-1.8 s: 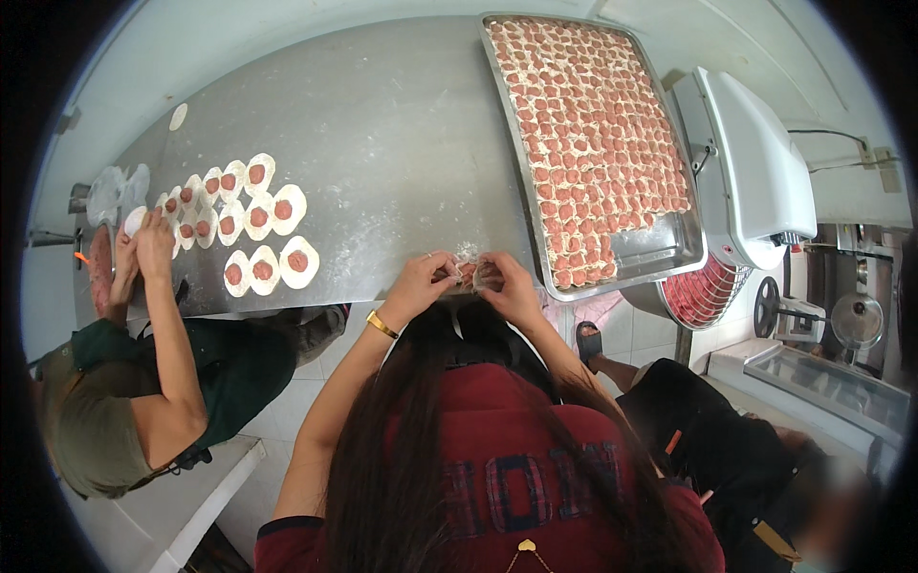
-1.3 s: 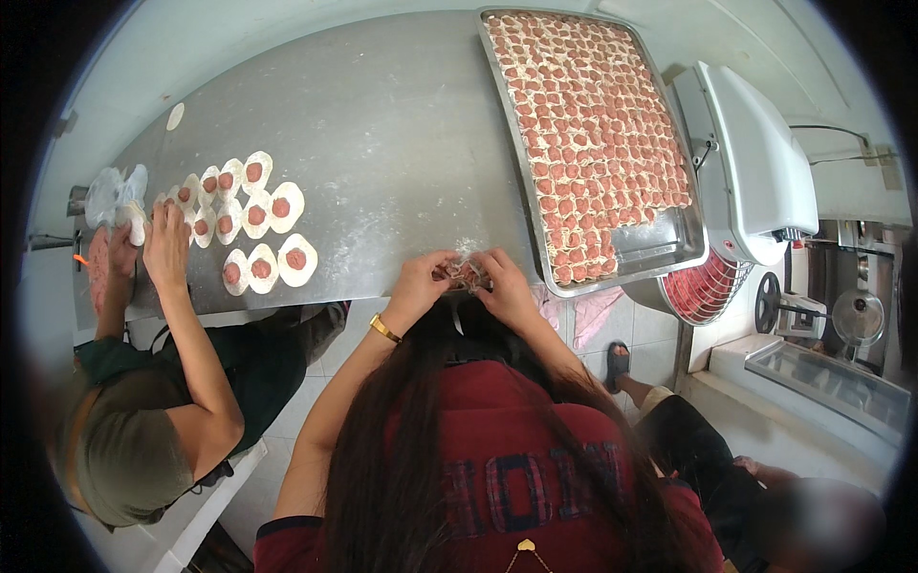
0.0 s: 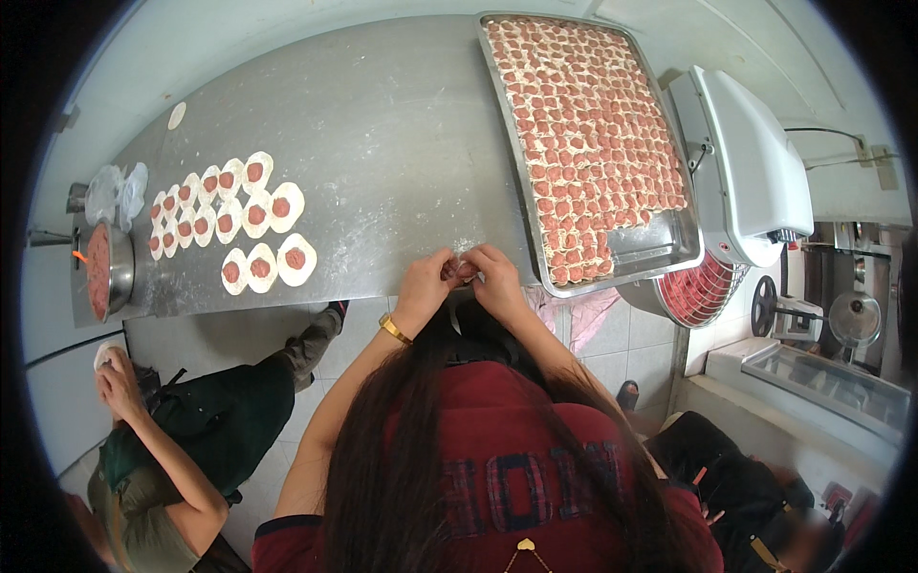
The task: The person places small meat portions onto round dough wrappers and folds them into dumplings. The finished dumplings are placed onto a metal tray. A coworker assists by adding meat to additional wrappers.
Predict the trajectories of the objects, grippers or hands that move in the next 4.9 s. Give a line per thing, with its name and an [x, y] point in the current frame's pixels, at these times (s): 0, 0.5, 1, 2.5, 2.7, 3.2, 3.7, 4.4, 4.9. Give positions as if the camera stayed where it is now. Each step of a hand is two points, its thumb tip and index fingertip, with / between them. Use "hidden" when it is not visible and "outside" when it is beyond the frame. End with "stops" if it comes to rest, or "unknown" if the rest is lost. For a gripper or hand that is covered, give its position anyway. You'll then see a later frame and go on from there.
meat dumpling in round wrapper: [460, 269] [463, 266] [462, 264] [658, 219] [646, 219] [642, 216] hidden hidden hidden
left hand: [461, 274]/[452, 265] [459, 275]/[453, 261] [449, 273]/[448, 256] [394, 277]/[394, 267] [394, 278]/[394, 268] [396, 279]/[395, 268] [318, 279]/[313, 271] [284, 274]/[280, 278] [274, 274]/[274, 276]
right hand: [477, 277]/[465, 256] [479, 276]/[470, 254] [474, 272]/[469, 251] [653, 221]/[660, 219] [642, 222]/[649, 217] [642, 225]/[650, 212] [636, 241]/[640, 237] [624, 249]/[628, 239] [626, 252]/[628, 239]

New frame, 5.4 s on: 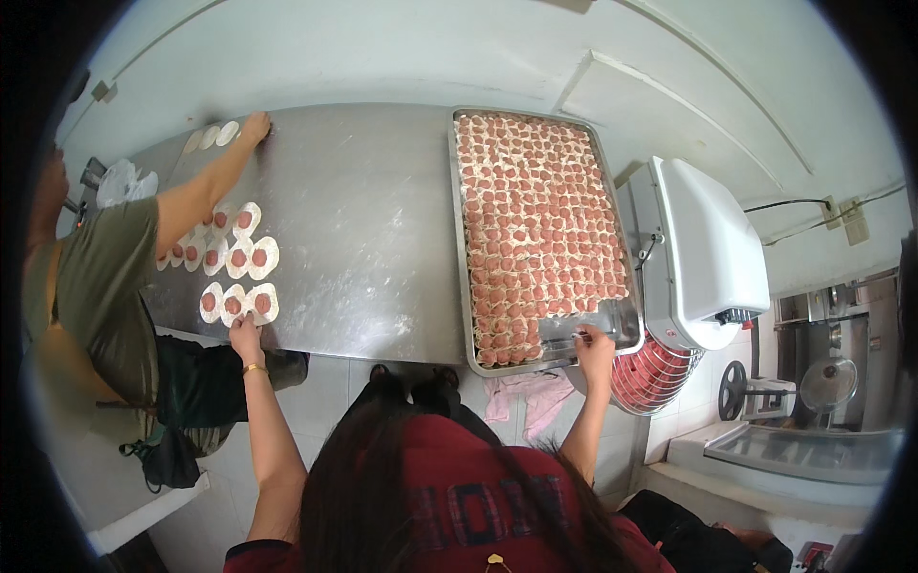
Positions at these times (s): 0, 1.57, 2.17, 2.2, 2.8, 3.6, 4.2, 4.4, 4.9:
meat dumpling in round wrapper: [262, 304] [394, 329] [386, 327] [386, 327] [386, 316] [386, 326] [387, 331] stops
left hand: [247, 311]/[247, 310] [376, 333]/[384, 315] [380, 332]/[382, 325] [379, 331]/[381, 324] [376, 325]/[379, 313] [382, 341]/[379, 332] [388, 345]/[381, 323] [389, 345]/[387, 326] [395, 343]/[390, 331]
right hand: [578, 339]/[581, 327] [419, 332]/[414, 321] [412, 337]/[410, 320] [411, 338]/[409, 320] [406, 334]/[410, 310] [412, 334]/[410, 318] [411, 336]/[406, 318] [411, 335]/[403, 318] [412, 340]/[400, 326]

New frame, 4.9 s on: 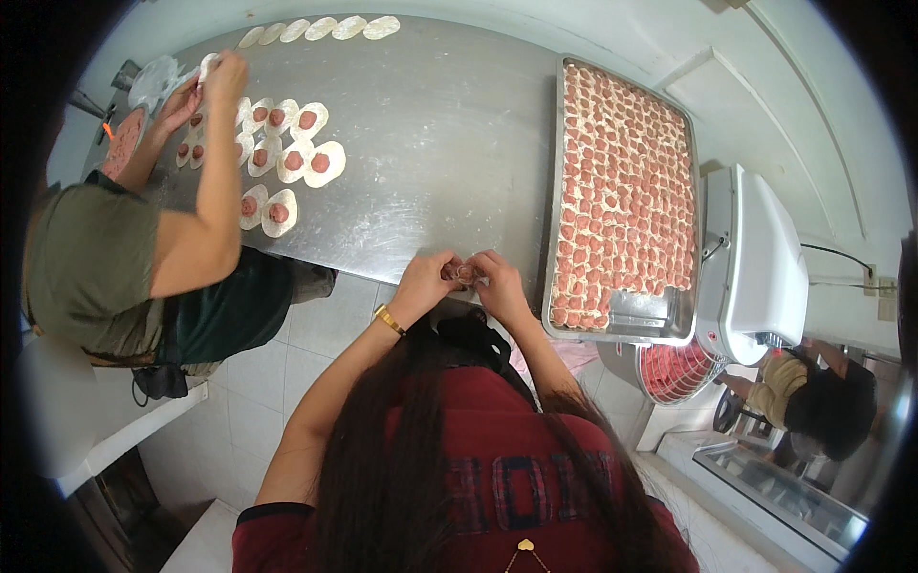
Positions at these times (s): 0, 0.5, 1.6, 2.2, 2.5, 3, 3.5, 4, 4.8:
meat dumpling in round wrapper: [462, 272] [467, 275] [468, 277] [640, 303] [662, 299] [656, 289] hidden hidden hidden
meat dumpling in round wrapper: [278, 213] [278, 213] [278, 213] [267, 214] [264, 215] [295, 220] [438, 230] [464, 256] [472, 250]
left hand: [459, 280]/[456, 267] [461, 290]/[455, 275] [375, 248]/[372, 241] [258, 227]/[250, 233] [247, 214]/[253, 206] [276, 229]/[291, 216] [412, 222]/[425, 212] [440, 250]/[450, 242] [453, 254]/[454, 246]
right hand: [478, 281]/[469, 264] [479, 284]/[472, 262] [470, 287]/[460, 265] [634, 310]/[649, 298] [656, 301]/[665, 297] [652, 296]/[660, 284] [576, 246]/[585, 232] [485, 254]/[479, 247] [485, 268]/[486, 245]

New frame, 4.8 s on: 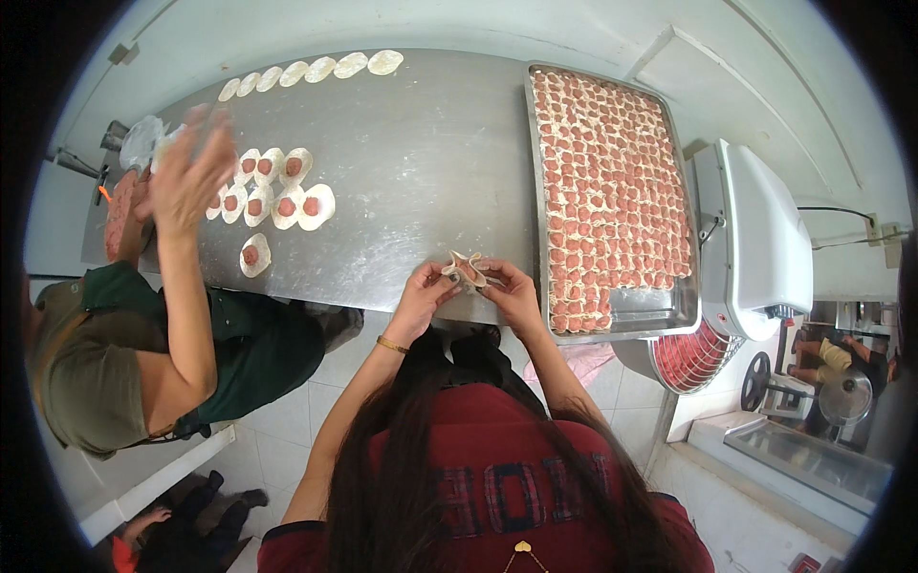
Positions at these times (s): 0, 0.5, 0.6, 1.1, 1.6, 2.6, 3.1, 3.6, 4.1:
meat dumpling in round wrapper: [466, 271] [467, 272] [467, 275] [471, 294] [469, 297] [468, 295] [470, 295] [467, 294] [500, 291]
left hand: [449, 277]/[450, 269] [456, 279]/[452, 269] [459, 284]/[453, 276] [461, 300]/[460, 284] [467, 308]/[462, 294] [465, 305]/[460, 295] [465, 303]/[459, 294] [466, 300]/[459, 291] [254, 274]/[248, 285]
right hand: [481, 286]/[480, 264] [479, 287]/[484, 264] [477, 290]/[483, 265] [486, 297]/[478, 280] [481, 301]/[474, 286] [483, 302]/[471, 283] [487, 300]/[478, 285] [485, 301]/[471, 283] [504, 302]/[497, 282]

